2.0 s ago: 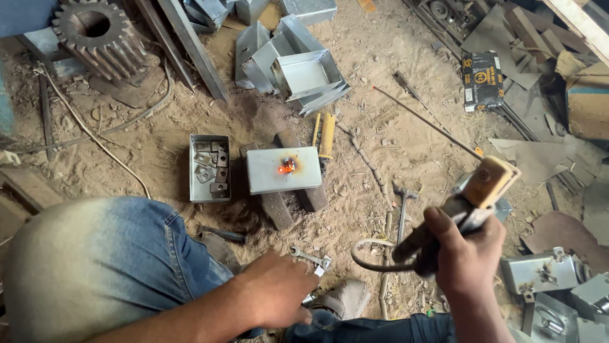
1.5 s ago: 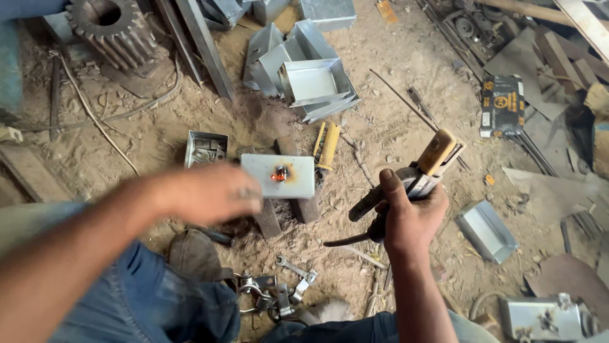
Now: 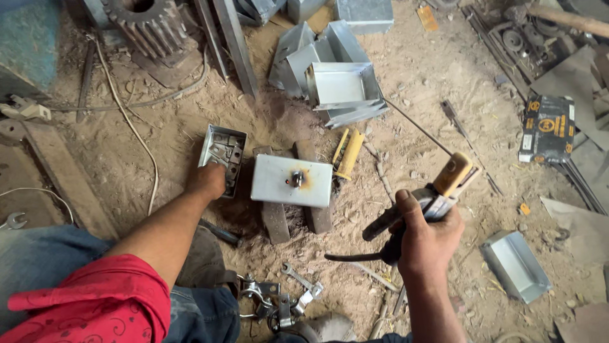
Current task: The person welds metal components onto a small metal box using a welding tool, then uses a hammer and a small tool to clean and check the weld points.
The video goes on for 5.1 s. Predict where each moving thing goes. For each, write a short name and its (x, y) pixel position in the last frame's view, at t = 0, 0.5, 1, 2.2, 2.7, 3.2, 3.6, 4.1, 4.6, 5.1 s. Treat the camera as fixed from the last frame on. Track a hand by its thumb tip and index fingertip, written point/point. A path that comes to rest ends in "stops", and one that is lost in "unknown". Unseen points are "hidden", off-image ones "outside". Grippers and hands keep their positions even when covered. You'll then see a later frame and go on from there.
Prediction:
yellow-jawed welding electrode holder with rod: (434, 200) (432, 203) (431, 203) (435, 214) (437, 211) (432, 216) (418, 215) (416, 216) (442, 241) (439, 237)
small metal tab with hole: hidden hidden hidden (280, 193) (277, 150) (281, 166) (276, 132) (292, 215) (281, 204) (270, 208)
left hand: (214, 178)/(220, 175) (220, 177)/(220, 182) (221, 182)/(221, 177) (281, 195)/(274, 183) (282, 158)/(275, 151) (286, 167)/(280, 156) (277, 133)/(271, 131) (293, 205)/(297, 201) (286, 214)/(288, 199) (281, 216)/(279, 203)
right hand: (401, 195)/(411, 200) (400, 197)/(408, 204) (399, 196)/(409, 203) (404, 205)/(413, 210) (402, 203)/(412, 207) (392, 206)/(403, 214) (373, 211)/(393, 212) (374, 210)/(396, 208) (401, 230)/(419, 234) (398, 228)/(414, 230)

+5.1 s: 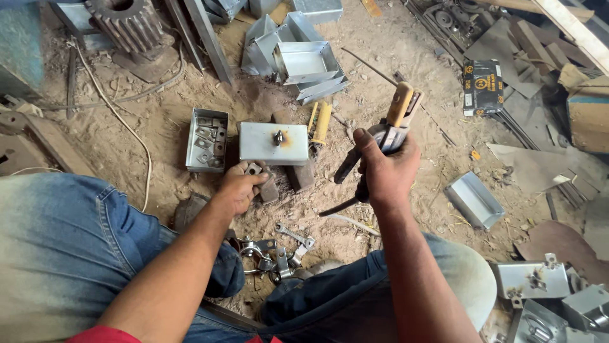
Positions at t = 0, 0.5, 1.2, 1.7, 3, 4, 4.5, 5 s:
yellow-jawed welding electrode holder with rod: (390, 134) (389, 135) (390, 135) (388, 136) (501, 155) (339, 225) (304, 240) (298, 237)
small metal tab with hole: (254, 170) (251, 178) (254, 185) (252, 186) (256, 172) (258, 159) stops
left hand: (265, 175)/(262, 164) (264, 181)/(262, 175) (262, 184)/(260, 183) (261, 187)/(259, 186) (262, 178)/(256, 177) (258, 171)/(247, 169) (255, 165)/(246, 165) (257, 167)/(252, 168)
right hand: (358, 132)/(371, 136) (357, 132)/(372, 136) (357, 134)/(371, 137) (357, 135)/(369, 140) (475, 135)/(496, 143) (304, 236)/(321, 234) (273, 246)/(292, 237) (266, 244)/(287, 236)

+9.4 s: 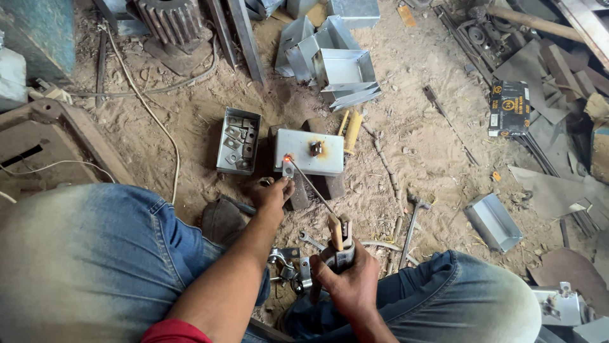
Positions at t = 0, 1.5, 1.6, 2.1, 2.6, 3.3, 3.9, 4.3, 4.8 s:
yellow-jawed welding electrode holder with rod: (341, 254) (338, 255) (336, 255) (336, 258) (357, 256) (337, 263) stops
small metal tab with hole: (266, 182) (265, 182) (264, 183) (263, 186) (268, 208) (279, 260) stops
left hand: (287, 179)/(277, 180) (287, 179)/(274, 181) (286, 179)/(276, 181) (286, 178)/(282, 179) (309, 209)/(306, 209) (306, 257)/(300, 264) (303, 256)/(298, 261) (305, 255)/(304, 261) (304, 253)/(297, 263)
right hand: (317, 260)/(328, 256) (313, 259)/(326, 254) (311, 259)/(325, 255) (311, 269)/(318, 270) (328, 257)/(338, 256) (312, 264)/(323, 265) (315, 261)/(324, 260) (313, 261)/(324, 263) (310, 262)/(320, 257)

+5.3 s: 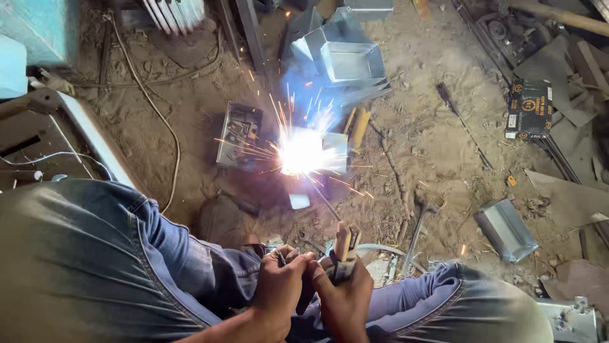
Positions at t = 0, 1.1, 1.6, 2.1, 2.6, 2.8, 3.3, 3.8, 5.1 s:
yellow-jawed welding electrode holder with rod: (341, 264) (347, 264) (354, 265) (328, 276) (316, 272) stops
small metal tab with hole: (281, 257) (287, 256) (293, 254) hidden hidden hidden hidden hidden hidden
left hand: (308, 252)/(302, 260) (315, 251)/(309, 260) (320, 252)/(313, 257) (321, 258)/(320, 252) (323, 259)/(326, 261) (316, 253)/(323, 256) (319, 258)/(323, 262) (314, 255)/(320, 256) (317, 253)/(323, 256)
right hand: (314, 265)/(324, 266) (320, 261)/(330, 266) (326, 259)/(337, 262) (300, 283)/(321, 260) (295, 286)/(317, 254) (295, 289)/(318, 254) (295, 284)/(316, 260) (290, 283)/(311, 263) (291, 281)/(312, 266)

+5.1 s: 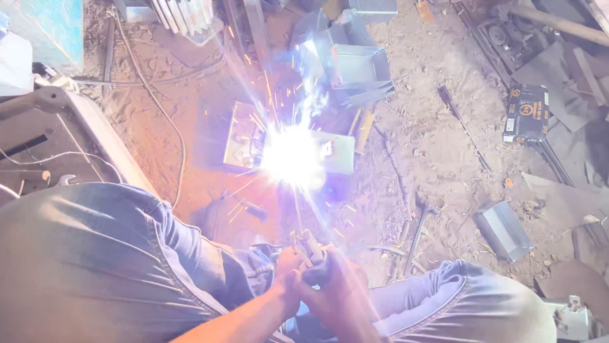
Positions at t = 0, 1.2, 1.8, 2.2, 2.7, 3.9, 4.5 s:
yellow-jawed welding electrode holder with rod: (313, 265) (319, 265) (323, 266) (412, 233) (454, 183) (419, 189) (411, 188)
small metal tab with hole: hidden hidden hidden (308, 248) (311, 175) (319, 122) (321, 118)
left hand: (317, 248)/(322, 252) (317, 247)/(321, 248) (321, 245)/(322, 247) (323, 256)/(317, 247) (323, 189)/(325, 175) (319, 117)/(325, 114) (326, 112)/(330, 114)
right hand: (292, 276)/(312, 262) (298, 278)/(319, 255) (301, 274)/(321, 257) (382, 233)/(393, 232) (429, 179)/(436, 182) (391, 184)/(401, 193) (385, 186)/(395, 190)

